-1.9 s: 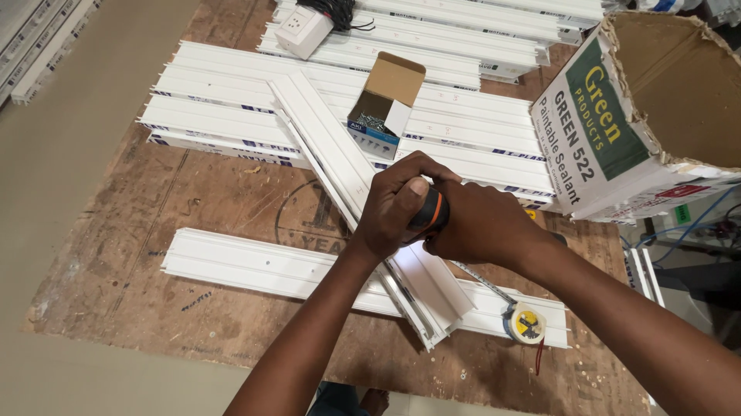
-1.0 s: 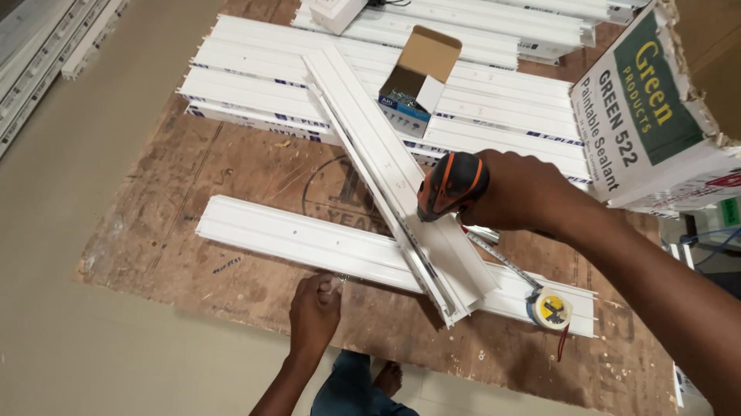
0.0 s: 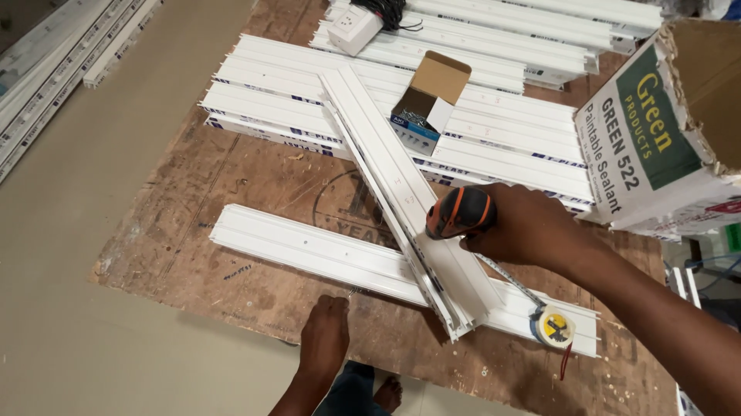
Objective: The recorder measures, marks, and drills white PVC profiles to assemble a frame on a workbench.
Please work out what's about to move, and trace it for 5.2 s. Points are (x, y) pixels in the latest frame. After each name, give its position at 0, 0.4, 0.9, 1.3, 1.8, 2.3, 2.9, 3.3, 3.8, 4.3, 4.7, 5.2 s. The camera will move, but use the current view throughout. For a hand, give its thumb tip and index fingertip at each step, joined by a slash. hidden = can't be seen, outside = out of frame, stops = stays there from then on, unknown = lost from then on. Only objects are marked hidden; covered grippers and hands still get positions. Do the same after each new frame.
orange and black cordless drill: (462, 214) (463, 214) (468, 208) (459, 169) (450, 161) (447, 157) (448, 154) (439, 156) (437, 157) (436, 154) (431, 147) (429, 147)
left hand: (343, 311)/(343, 303) (332, 326)/(345, 309) (386, 262)/(392, 249) (405, 200)/(409, 188) (400, 197)/(407, 179) (401, 196)/(405, 180) (401, 195)/(404, 180) (393, 199)/(403, 175) (392, 203)/(404, 170) (392, 200)/(402, 169) (411, 99)/(445, 88) (427, 111)/(459, 126)
right hand: (464, 250)/(460, 221) (467, 253)/(465, 216) (467, 249)/(471, 224) (443, 207)/(450, 184) (439, 198)/(442, 175) (435, 194)/(436, 175) (437, 192)/(439, 175) (430, 194)/(434, 169) (429, 195)/(434, 168) (425, 191)/(428, 164) (430, 193)/(437, 173) (430, 188)/(430, 161)

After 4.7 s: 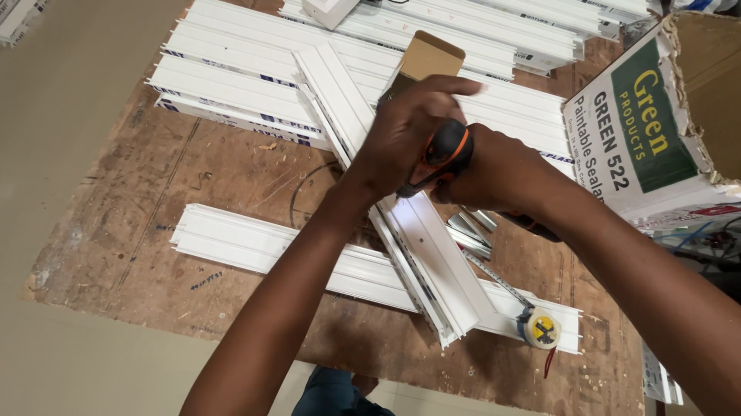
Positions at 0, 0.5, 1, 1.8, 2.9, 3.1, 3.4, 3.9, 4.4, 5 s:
orange and black cordless drill: (445, 151) (443, 151) (441, 156) (442, 160) (442, 161) (442, 161) (439, 158) (443, 162) (443, 162) (509, 202)
left hand: (434, 98)/(466, 84) (450, 113)/(481, 129) (449, 113)/(477, 130) (447, 118)/(474, 133) (447, 120)/(472, 136) (447, 118)/(473, 134) (443, 115)/(471, 130) (447, 119)/(472, 135) (431, 123)/(461, 123) (402, 180)/(353, 169)
right hand: (438, 201)/(445, 177) (439, 196)/(438, 164) (437, 203)/(452, 156) (439, 206)/(451, 154) (441, 205)/(449, 164) (442, 204)/(448, 159) (440, 204)/(439, 147) (440, 206)/(448, 167) (446, 208)/(441, 147) (512, 238)/(514, 165)

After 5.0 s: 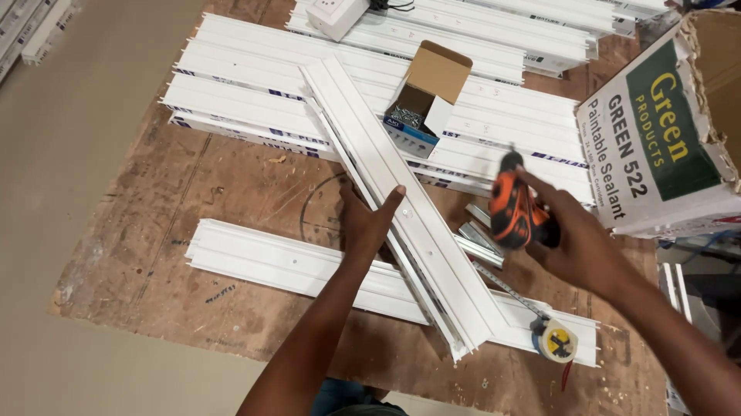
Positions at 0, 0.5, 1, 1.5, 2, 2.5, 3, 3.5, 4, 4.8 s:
orange and black cordless drill: (514, 210) (524, 232) (525, 238) stops
white PVC profile: (396, 205) (392, 202) (386, 212) (364, 205) (364, 194) (370, 201) (371, 200) (375, 210) stops
short steel channel piece: hidden hidden hidden hidden hidden (469, 217) (493, 220) (550, 212) (543, 262) (489, 354)
shiny steel channel piece: hidden hidden hidden hidden hidden hidden (491, 230) (535, 195) (495, 233) (479, 222)
grey steel channel piece: hidden hidden hidden hidden hidden hidden (489, 248) (507, 249) stops
left hand: (403, 189)/(354, 180) (395, 188)/(350, 179) (346, 183)/(366, 173) (312, 178)/(343, 169) (326, 157)/(336, 163) (373, 175)/(314, 169) (370, 175)/(314, 170) (433, 188)/(398, 151) (520, 277)/(509, 223) (469, 304)/(497, 271)
right hand: (519, 247)/(518, 171) (533, 264)/(536, 210) (452, 260)/(457, 235) (396, 306)/(410, 232) (385, 297)/(394, 225) (470, 235)/(471, 214) (503, 218)/(505, 204) (561, 218)/(580, 201) (564, 265)/(578, 248) (515, 384)/(510, 374)

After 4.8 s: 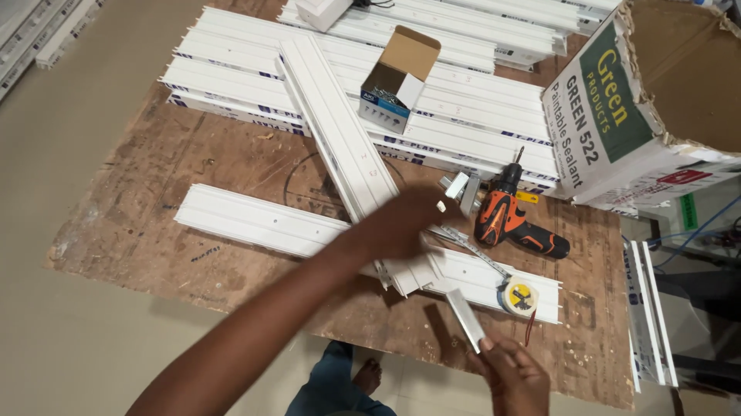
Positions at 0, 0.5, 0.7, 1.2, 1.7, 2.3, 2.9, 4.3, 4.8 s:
yellow and white tape measure: (519, 297) (519, 297) (519, 297) (519, 297) (519, 297) (519, 297) (519, 297) (527, 383) (513, 413)
short steel channel piece: (465, 319) (443, 313) (435, 315) (442, 307) (434, 298) (429, 291) hidden hidden hidden
left hand: (441, 256)/(466, 223) (371, 227)/(389, 159) (370, 227)/(389, 160) (375, 227)/(390, 160) stops
right hand: (488, 345)/(485, 338) (460, 336)/(458, 324) (454, 340)/(451, 328) (464, 326)/(460, 316) (452, 317)/(452, 315) (440, 298)/(439, 288) (439, 294)/(441, 285) (509, 363)/(511, 347) (496, 388)/(501, 382)

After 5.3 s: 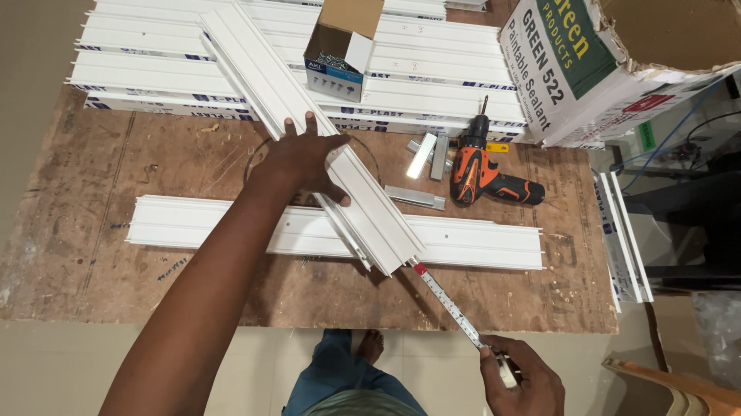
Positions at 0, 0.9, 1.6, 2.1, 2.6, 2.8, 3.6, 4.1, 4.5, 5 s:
yellow and white tape measure: (505, 370) (481, 336) (448, 295) (439, 285) (437, 283) (436, 283) (483, 338) (510, 369) (441, 301) (433, 296)
left hand: (343, 211)/(347, 136) (343, 211)/(347, 136) (342, 211)/(346, 137) (342, 212)/(345, 138) (342, 212)/(346, 137) (343, 213)/(346, 137) (344, 211)/(347, 135) (331, 200)/(321, 183) (300, 284)/(294, 272) (298, 274)/(293, 268)
right hand: (487, 353)/(489, 342) (460, 322)/(459, 311) (429, 284)/(426, 272) (424, 276)/(417, 263) (419, 272)/(415, 263) (418, 271)/(414, 263) (465, 324)/(462, 312) (507, 348)/(502, 337) (435, 286)/(427, 272) (421, 278)/(416, 271)

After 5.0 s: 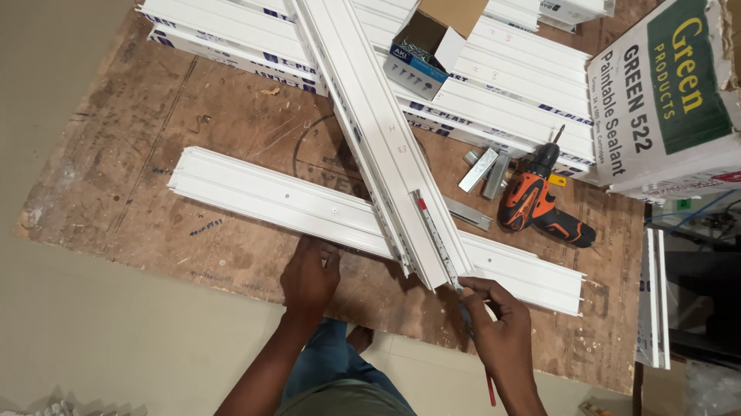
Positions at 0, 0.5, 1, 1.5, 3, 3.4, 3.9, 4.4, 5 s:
orange and black cordless drill: (528, 200) (528, 200) (528, 200) (528, 200) (528, 200) (525, 197) (558, 172) (518, 169) (499, 152)
yellow and white tape measure: (478, 314) (479, 310) (476, 310) (475, 307) (515, 270) stops
small metal screw: hidden hidden (384, 182) (410, 181) stops
left hand: (335, 257)/(331, 249) (346, 247)/(347, 235) (397, 181)/(401, 173) (414, 184)/(421, 151) (410, 189)/(419, 150) (412, 186)/(421, 152) stops
right hand: (467, 293)/(460, 283) (468, 295)/(461, 282) (469, 300)/(460, 284) (466, 295)/(459, 282) (523, 233)/(546, 214) (523, 228)/(552, 167) (553, 201)/(577, 149) (499, 209)/(502, 186) (483, 187)/(474, 160)

